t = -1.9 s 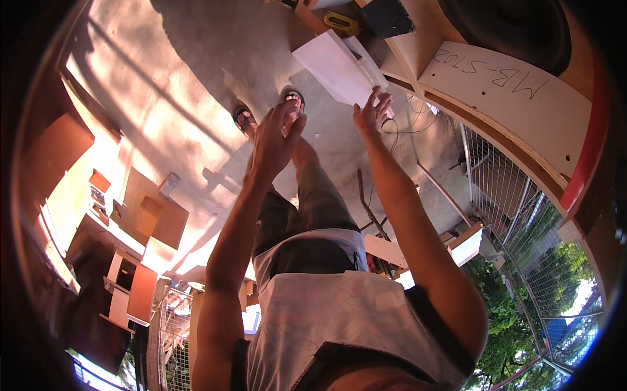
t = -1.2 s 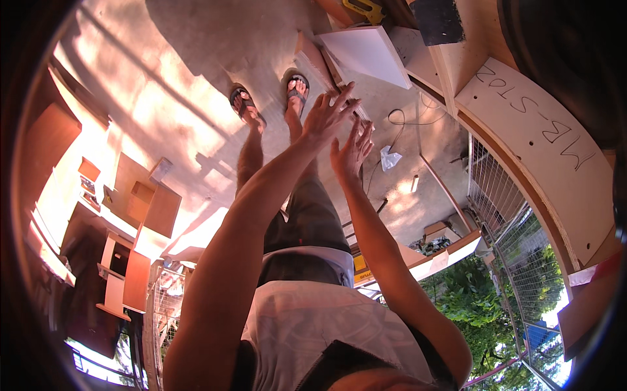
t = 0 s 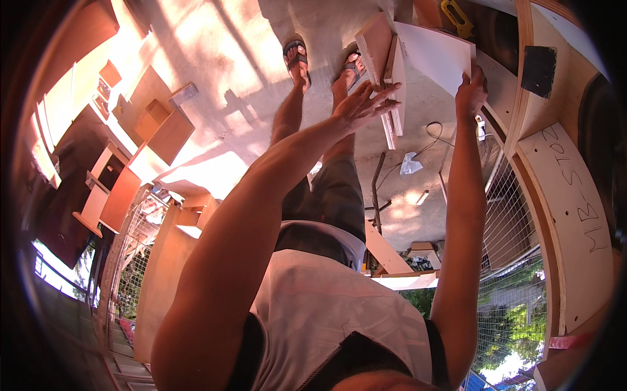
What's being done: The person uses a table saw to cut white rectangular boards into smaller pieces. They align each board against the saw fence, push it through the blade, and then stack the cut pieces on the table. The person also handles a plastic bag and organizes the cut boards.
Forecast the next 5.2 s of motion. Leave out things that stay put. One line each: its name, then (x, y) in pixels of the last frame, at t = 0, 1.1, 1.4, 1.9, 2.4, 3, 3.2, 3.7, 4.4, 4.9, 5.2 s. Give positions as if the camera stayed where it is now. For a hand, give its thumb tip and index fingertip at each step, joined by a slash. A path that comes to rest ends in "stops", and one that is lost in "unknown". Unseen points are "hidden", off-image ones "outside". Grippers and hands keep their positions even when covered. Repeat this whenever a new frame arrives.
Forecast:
white-faced plywood board: (396, 83) (406, 88) (418, 91) (427, 78) (439, 79) (431, 73) (415, 62) (425, 133) (343, 276) (351, 267) (368, 275)
white plywood board marked 60 SK: (438, 57) (421, 58) (421, 58) (421, 58) (421, 58) (437, 47) (426, 55) (449, 140) (373, 282) (372, 275) (383, 286)
white-faced plywood board: (376, 61) (389, 75) (390, 76) (387, 78) (392, 79) (387, 71) (386, 68) (399, 73) (445, 86) (444, 190) (444, 190)
left hand: (373, 105)/(398, 101) (385, 99)/(418, 103) (386, 100)/(416, 100) (383, 100)/(411, 98) (391, 102)/(418, 98) (381, 103)/(406, 97) (374, 104)/(396, 97) (377, 98)/(402, 93) (427, 74)/(454, 67) (419, 224)/(407, 211) (426, 275)/(420, 255)
right hand: (465, 75)/(476, 66) (411, 117)/(430, 104) (425, 116)/(434, 107) (445, 112)/(454, 109) (456, 116)/(468, 111) (449, 87)/(473, 84) (419, 88)/(440, 80) (421, 183)/(436, 180) (340, 307)/(341, 304) (328, 304)/(331, 294) (336, 290)/(337, 279)

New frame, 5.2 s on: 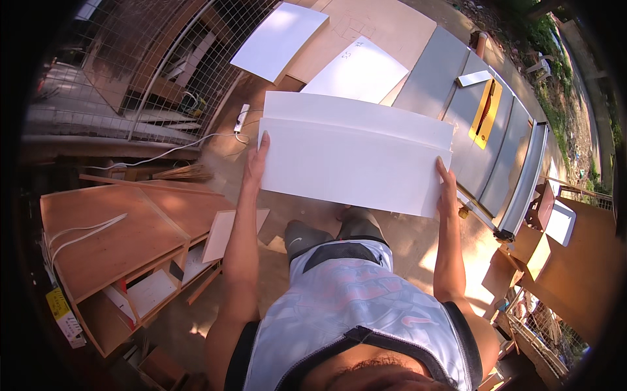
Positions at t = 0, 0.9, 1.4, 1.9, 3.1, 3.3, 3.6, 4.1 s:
white-faced plywood board: (353, 166) (323, 80) (317, 70) (322, 79) (305, 110) (297, 112) (293, 109) (305, 101)
white plywood board marked 60 SK: (358, 115) (341, 50) (326, 80) stops
left hand: (264, 135)/(278, 143) (267, 49)/(257, 49) (300, 70)/(308, 54) (313, 71)/(312, 46) (218, 73)/(215, 79) (202, 69)/(203, 75) (212, 74)/(214, 78) (247, 74)/(243, 75)
right hand: (438, 160)/(430, 157) (401, 104)/(417, 113) (316, 76)/(330, 61) (415, 110)/(429, 117) (388, 144)/(394, 152) (391, 152)/(393, 164) (395, 162)/(400, 162) (406, 138)/(411, 140)

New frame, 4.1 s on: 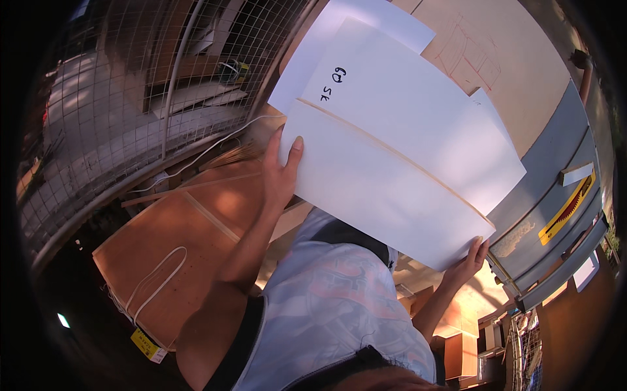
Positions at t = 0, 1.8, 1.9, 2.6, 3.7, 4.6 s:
white-faced plywood board: (382, 186) (417, 141) (418, 144) (311, 166) (329, 215) (362, 178)
left hand: (299, 141)/(293, 129) (308, 65)/(306, 67) (304, 68)/(303, 70) (214, 126)/(229, 120) (160, 196)/(173, 192) (183, 138)/(197, 133)
right hand: (479, 240)/(484, 231) (504, 211)/(492, 190) (502, 214)/(492, 193) (378, 342)/(430, 275) (439, 291)/(501, 232) (427, 309)/(497, 238)

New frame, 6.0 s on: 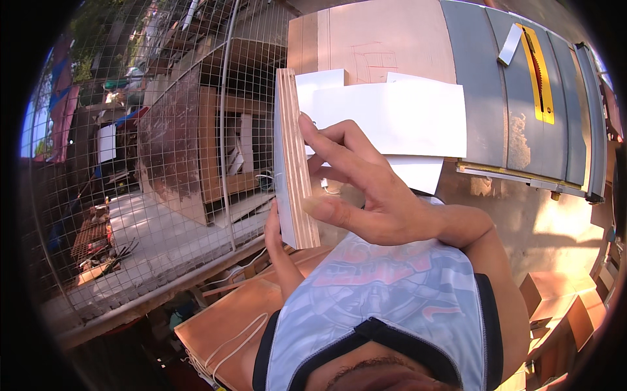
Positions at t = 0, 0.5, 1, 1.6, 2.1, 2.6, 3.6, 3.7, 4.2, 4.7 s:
white-faced plywood board: (291, 166) (269, 159) (311, 191) (315, 190) (316, 191) (321, 191) (377, 125) (374, 124) (451, 168) (401, 121)
left hand: (273, 204)/(284, 203) (274, 224)/(285, 224) (242, 228)/(247, 211) (244, 229)/(245, 211) (248, 226)/(247, 212) (258, 226)/(260, 211) (301, 201)/(303, 188) (301, 204)/(299, 188) (362, 269)/(348, 272) (302, 175)/(301, 174)
right hand: (314, 217)/(302, 119) (287, 200)/(283, 85) (398, 210)/(370, 165) (406, 199)/(381, 164) (404, 201)/(376, 164) (401, 207)/(372, 168) (476, 37)/(465, 55) (494, 38)/(477, 55) (521, 52)/(496, 39) (532, 72)/(512, 63)

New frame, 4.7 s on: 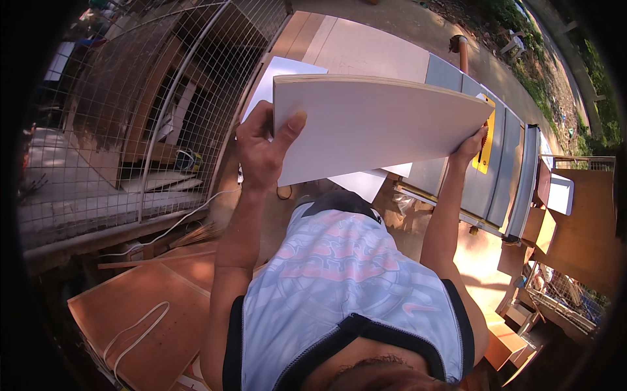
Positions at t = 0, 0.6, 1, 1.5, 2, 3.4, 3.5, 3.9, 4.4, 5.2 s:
white-faced plywood board: (377, 125) (379, 136) (371, 139) (353, 148) (336, 152) (344, 125) stops
left hand: (307, 125)/(294, 129) (309, 98)/(320, 118) (294, 96)/(311, 118) (269, 113)/(278, 132) (255, 122)/(250, 132) (266, 137)/(260, 122) (263, 137)/(258, 124) (261, 137)/(257, 125) (260, 136)/(258, 120) (269, 138)/(259, 117)
right hand: (487, 129)/(471, 119) (458, 153)/(449, 152) (464, 156)/(458, 154) (449, 156)/(442, 154) (411, 160)/(411, 159) (401, 181)/(414, 166) (402, 182)/(414, 168) (401, 184)/(413, 168) (402, 183)/(413, 166) (398, 173)/(411, 164)

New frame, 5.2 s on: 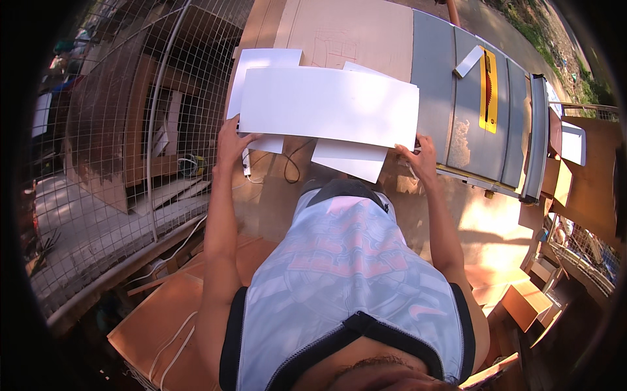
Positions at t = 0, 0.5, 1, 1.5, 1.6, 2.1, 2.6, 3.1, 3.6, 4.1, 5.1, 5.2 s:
white-faced plywood board: (330, 105) (332, 107) (331, 111) (324, 112) (327, 108) (326, 106) (330, 104) (326, 105) (320, 92) (318, 92) (324, 91) (325, 90)
left hand: (257, 134)/(243, 115) (263, 94)/(242, 74) (258, 102)/(246, 76) (267, 101)/(246, 88) (269, 99)/(248, 87) (265, 115)/(251, 121) (266, 130)/(251, 125) (234, 138)/(229, 127) (217, 140)/(223, 134) (232, 127)/(229, 121) (262, 104)/(252, 100) (264, 103)/(253, 99)
right hand: (400, 145)/(413, 133) (408, 103)/(417, 100) (405, 112)/(419, 102) (415, 115)/(425, 111) (417, 113)/(425, 108) (421, 124)/(421, 124) (420, 148)/(419, 130) (396, 146)/(402, 133) (392, 140)/(397, 135) (392, 142)/(396, 136) (391, 94)/(396, 100) (390, 92)/(395, 97)

